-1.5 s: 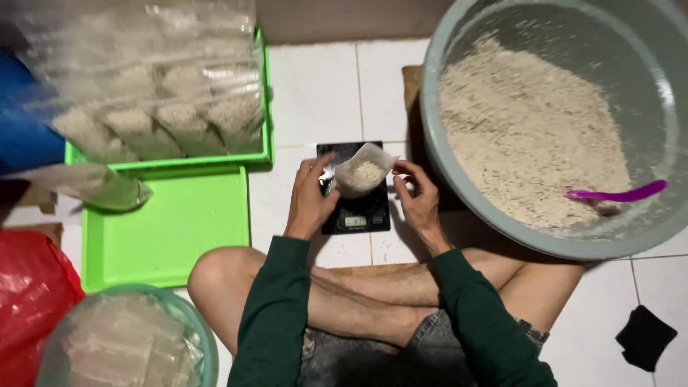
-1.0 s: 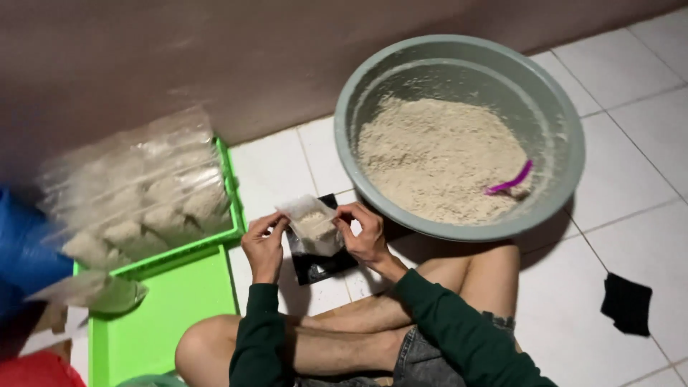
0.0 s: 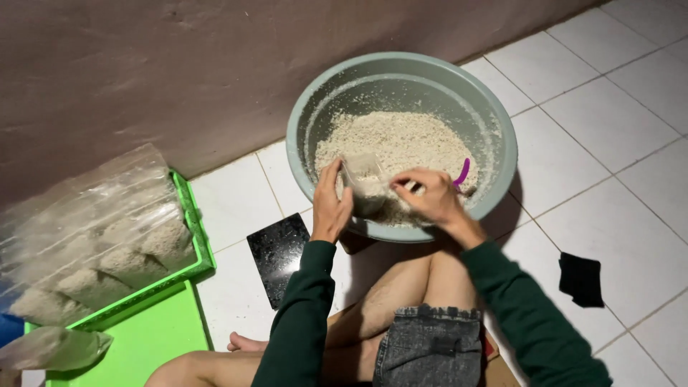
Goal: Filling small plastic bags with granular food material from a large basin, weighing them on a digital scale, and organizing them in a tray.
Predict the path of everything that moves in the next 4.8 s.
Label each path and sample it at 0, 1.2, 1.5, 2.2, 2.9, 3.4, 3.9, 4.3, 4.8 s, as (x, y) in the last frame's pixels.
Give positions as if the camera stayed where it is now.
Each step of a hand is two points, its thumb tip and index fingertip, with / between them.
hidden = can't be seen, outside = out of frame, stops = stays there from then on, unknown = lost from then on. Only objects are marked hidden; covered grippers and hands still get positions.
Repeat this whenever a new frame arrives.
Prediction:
purple plastic spoon: (460, 177) (433, 183) (441, 180) (408, 145) (402, 161) (445, 183) (437, 180) (426, 141) (420, 145)
left hand: (345, 190)/(340, 160) (380, 197)/(340, 164) (380, 196)/(339, 163) (378, 203)/(340, 161) stops
right hand: (399, 188)/(394, 181) (438, 185)/(456, 187) (449, 180)/(464, 195) (428, 151)/(436, 176) (418, 172)/(435, 172) (453, 187)/(468, 192) (451, 186)/(461, 199) (436, 149)/(449, 166) (434, 161)/(454, 168)

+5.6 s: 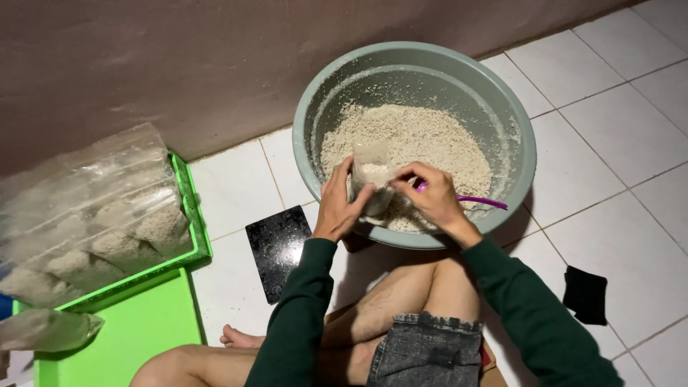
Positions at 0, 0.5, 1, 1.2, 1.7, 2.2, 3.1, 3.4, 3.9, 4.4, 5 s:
clear zip bag of grains: (373, 181) (376, 176) (304, 163) (272, 212) (272, 230) (281, 228) (295, 233) (296, 233) (295, 233) (280, 230) (276, 232)
left hand: (374, 186)/(353, 157) (354, 163)/(348, 162) (275, 156)/(270, 161) (245, 209)/(242, 212) (251, 238)/(251, 235) (260, 254)/(255, 233) (269, 258)/(271, 235) (266, 261)/(267, 239) (266, 261)/(266, 240) (286, 255)/(260, 205) (286, 243)/(273, 220)
right hand: (395, 186)/(395, 179) (408, 164)/(407, 165) (337, 147)/(346, 149) (302, 192)/(303, 199) (294, 215)/(294, 216) (311, 228)/(308, 218) (319, 243)/(306, 228) (317, 237)/(310, 221) (313, 235)/(305, 221) (300, 245)/(302, 208) (284, 241)/(282, 215)

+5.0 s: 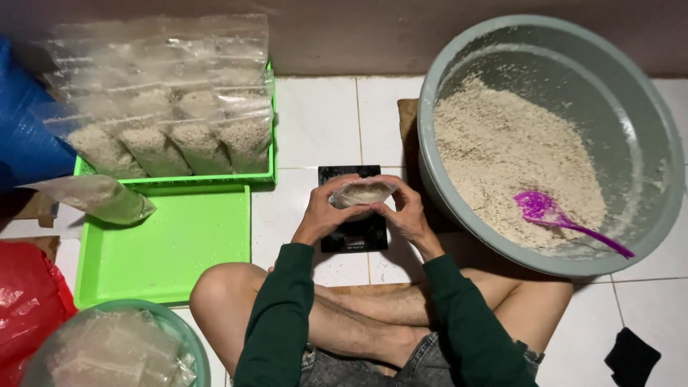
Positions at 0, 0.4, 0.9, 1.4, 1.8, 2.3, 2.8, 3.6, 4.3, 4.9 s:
left hand: (367, 211)/(361, 181) (364, 200)/(361, 189) (351, 191)/(348, 185) (358, 197)/(355, 189) stops
right hand: (368, 209)/(372, 180) (365, 198)/(369, 187) (370, 188)/(374, 181) (362, 197)/(366, 187) (359, 196)/(364, 188) (361, 198)/(362, 190) (370, 198)/(373, 191) (381, 195)/(384, 194) (387, 194)/(389, 191) (367, 197)/(369, 191)

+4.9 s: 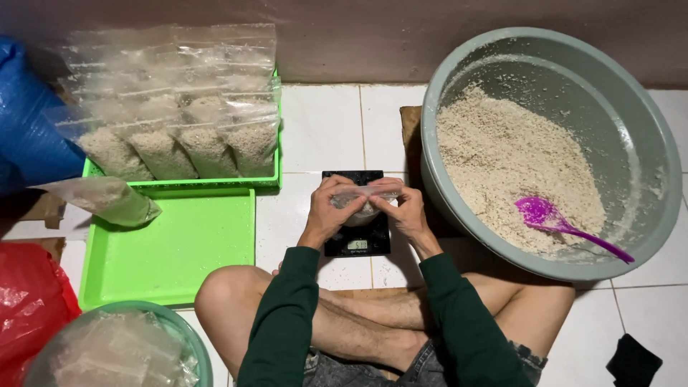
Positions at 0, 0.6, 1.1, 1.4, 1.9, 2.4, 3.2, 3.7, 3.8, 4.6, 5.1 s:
left hand: (365, 202)/(362, 192) (363, 200)/(360, 192) (357, 197)/(357, 192) (352, 195)/(351, 189) (350, 193)/(351, 188) (356, 197)/(356, 191) (359, 198)/(358, 191) (360, 199)/(361, 192) (360, 199)/(359, 193) (353, 196)/(351, 191) (351, 196)/(349, 192)

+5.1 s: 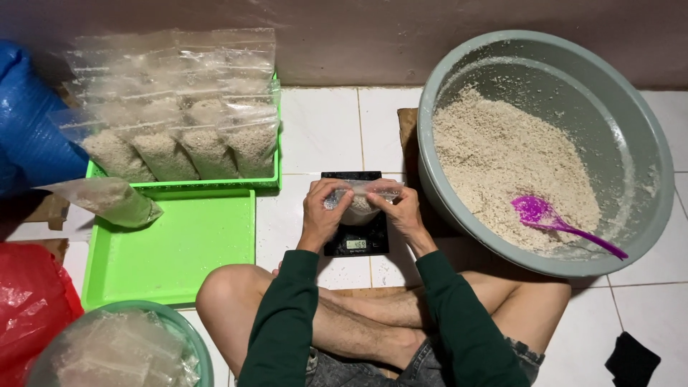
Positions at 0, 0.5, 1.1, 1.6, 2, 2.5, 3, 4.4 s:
clear zip bag of grains: (360, 201) (359, 200) (358, 200) (356, 201) (349, 202) (330, 208) (195, 179) (139, 198)
left hand: (352, 195)/(350, 191) (346, 191)/(347, 190) (345, 190)/(346, 188) (341, 191)/(341, 188) (361, 217)/(325, 190) (336, 226)/(308, 197) (236, 211)/(145, 172) (167, 213)/(143, 225)
right hand: (361, 195)/(365, 187) (369, 195)/(373, 190) (381, 199)/(385, 194) (386, 198)/(388, 194) (376, 202)/(382, 201) (349, 211)/(349, 211) (375, 255)/(373, 238) (362, 273)/(357, 263)

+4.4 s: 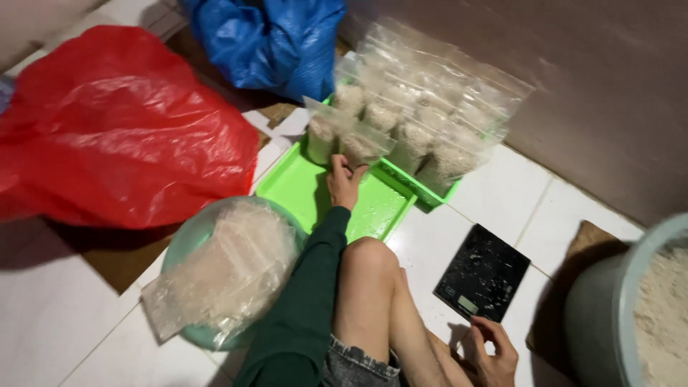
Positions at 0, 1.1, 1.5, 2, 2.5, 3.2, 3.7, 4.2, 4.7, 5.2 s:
empty clear zip bag: hidden (240, 236) (242, 238) (475, 246) (529, 310) (559, 338) (527, 340) (531, 343) (521, 329) (560, 321)
left hand: (364, 168)/(346, 164) (245, 274)/(213, 218) (245, 269)/(211, 207) (468, 284)/(486, 203) (521, 346)/(557, 291) (517, 282)/(520, 274) (504, 274)/(507, 281) (501, 268)/(506, 280) (501, 264)/(506, 275) (512, 277)/(515, 287)
right hand: (472, 333)/(474, 320) (471, 321)/(473, 308) (473, 331)/(474, 319) (468, 337)/(472, 324) (500, 330)/(565, 306) (508, 336)/(593, 316) (507, 347)/(595, 327) (517, 356)/(590, 322) (514, 352)/(575, 305) (543, 328)/(635, 302)

